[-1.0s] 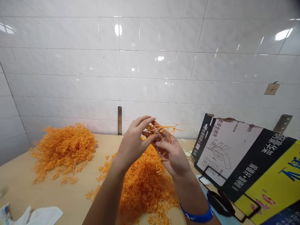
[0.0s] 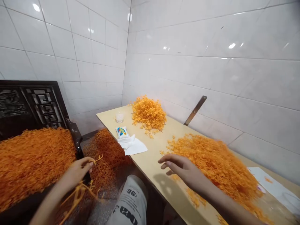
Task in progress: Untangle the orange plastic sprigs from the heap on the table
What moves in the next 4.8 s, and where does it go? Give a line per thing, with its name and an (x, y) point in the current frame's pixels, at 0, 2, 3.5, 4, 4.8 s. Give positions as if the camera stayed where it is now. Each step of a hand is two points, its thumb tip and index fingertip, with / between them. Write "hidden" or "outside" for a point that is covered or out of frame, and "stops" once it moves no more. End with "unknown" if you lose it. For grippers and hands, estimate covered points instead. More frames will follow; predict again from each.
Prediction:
orange plastic sprig: hidden hidden (215, 104) (221, 97) (202, 107)
tangled heap of orange plastic sprigs: (149, 114) (150, 113) hidden hidden (163, 118)
left hand: (98, 161)/(97, 162) (152, 121)/(150, 117) unknown
right hand: (165, 160)/(161, 163) (162, 139)/(163, 136) (284, 73)/(272, 95) (286, 61)/(281, 74) (228, 90)/(219, 92)

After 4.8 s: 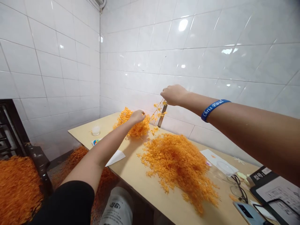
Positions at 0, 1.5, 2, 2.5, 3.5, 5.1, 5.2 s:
orange plastic sprig: (158, 111) (233, 119) (229, 136) (227, 173) outside hidden (204, 199)
right hand: (169, 98)/(166, 100) (299, 98)/outside (246, 113)/(244, 128) (250, 135)/(254, 152) (210, 212)/(188, 177) unknown

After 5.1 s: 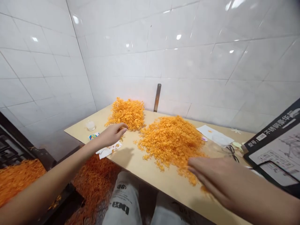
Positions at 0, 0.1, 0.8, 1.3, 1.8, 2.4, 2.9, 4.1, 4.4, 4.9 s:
orange plastic sprig: hidden (188, 174) (238, 108) (231, 109) (194, 107) (199, 103) (199, 96) (211, 107) (211, 108) (191, 101)
orange plastic sprig: (112, 148) (112, 145) (109, 131) stops
left hand: (125, 127)/(126, 128) (130, 124)/(131, 121) (214, 103)/(209, 100) (207, 96)/(203, 99) (193, 84)/(188, 99) (184, 87)/(185, 98) (198, 84)/(207, 88) (222, 110)/(220, 90) (216, 105)/(227, 90) (192, 83)/(198, 94)

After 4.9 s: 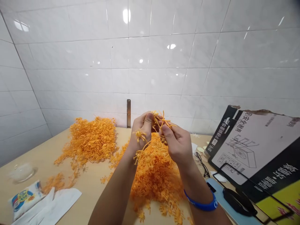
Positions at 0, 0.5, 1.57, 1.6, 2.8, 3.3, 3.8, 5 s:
orange plastic sprig: (157, 128) (170, 125) (160, 129) (160, 129) (158, 128) (163, 126) (154, 124) (154, 127)
left hand: (154, 109)/(162, 118) (149, 120)/(148, 116) (158, 114)/(170, 110) (154, 112)/(167, 109) (145, 110)/(154, 114) (147, 128)/(144, 117) (151, 113)/(154, 118) (150, 117)/(158, 116)
right hand: (164, 126)/(163, 140) (169, 117)/(166, 126) (155, 129)/(159, 141) (155, 130)/(160, 143) (155, 130)/(155, 141) (158, 121)/(156, 131) (152, 124)/(151, 132) (149, 125)/(148, 135)

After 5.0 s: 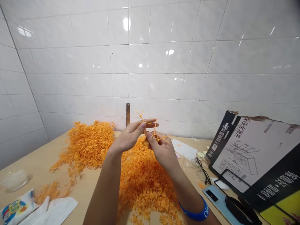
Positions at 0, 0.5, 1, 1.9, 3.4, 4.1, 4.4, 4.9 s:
orange plastic sprig: (154, 134) (167, 145) (165, 130) (170, 132) (174, 140) (164, 130) (171, 133) (170, 125)
left hand: (150, 124)/(158, 122) (137, 112)/(142, 122) (153, 122)/(160, 121) (149, 126)/(145, 119) (121, 114)/(120, 114) (151, 114)/(156, 120) (135, 111)/(138, 117) (149, 122)/(152, 117)
right hand: (149, 131)/(148, 142) (170, 142)/(169, 158) (163, 125)/(158, 132) (169, 129)/(168, 137) (169, 137)/(159, 146) (162, 130)/(161, 144) (176, 134)/(168, 149) (178, 121)/(163, 114)

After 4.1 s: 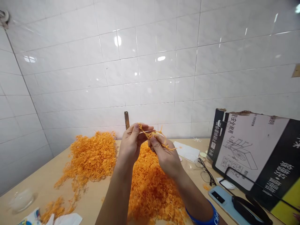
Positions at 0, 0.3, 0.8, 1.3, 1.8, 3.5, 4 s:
orange plastic sprig: (154, 135) (158, 138) (160, 130) (147, 148) outside hidden hidden
orange plastic sprig: (54, 209) (54, 209) (54, 209) (54, 209) (54, 209) (141, 188) (193, 198)
left hand: (140, 123)/(147, 126) (128, 121)/(131, 125) (142, 129)/(145, 124) (146, 145)/(149, 130) outside outside (167, 190)/(177, 189)
right hand: (152, 136)/(153, 149) (161, 139)/(158, 153) (166, 126)/(153, 120) (143, 149)/(134, 140) outside (151, 169)/(153, 170) (200, 182)/(193, 188)

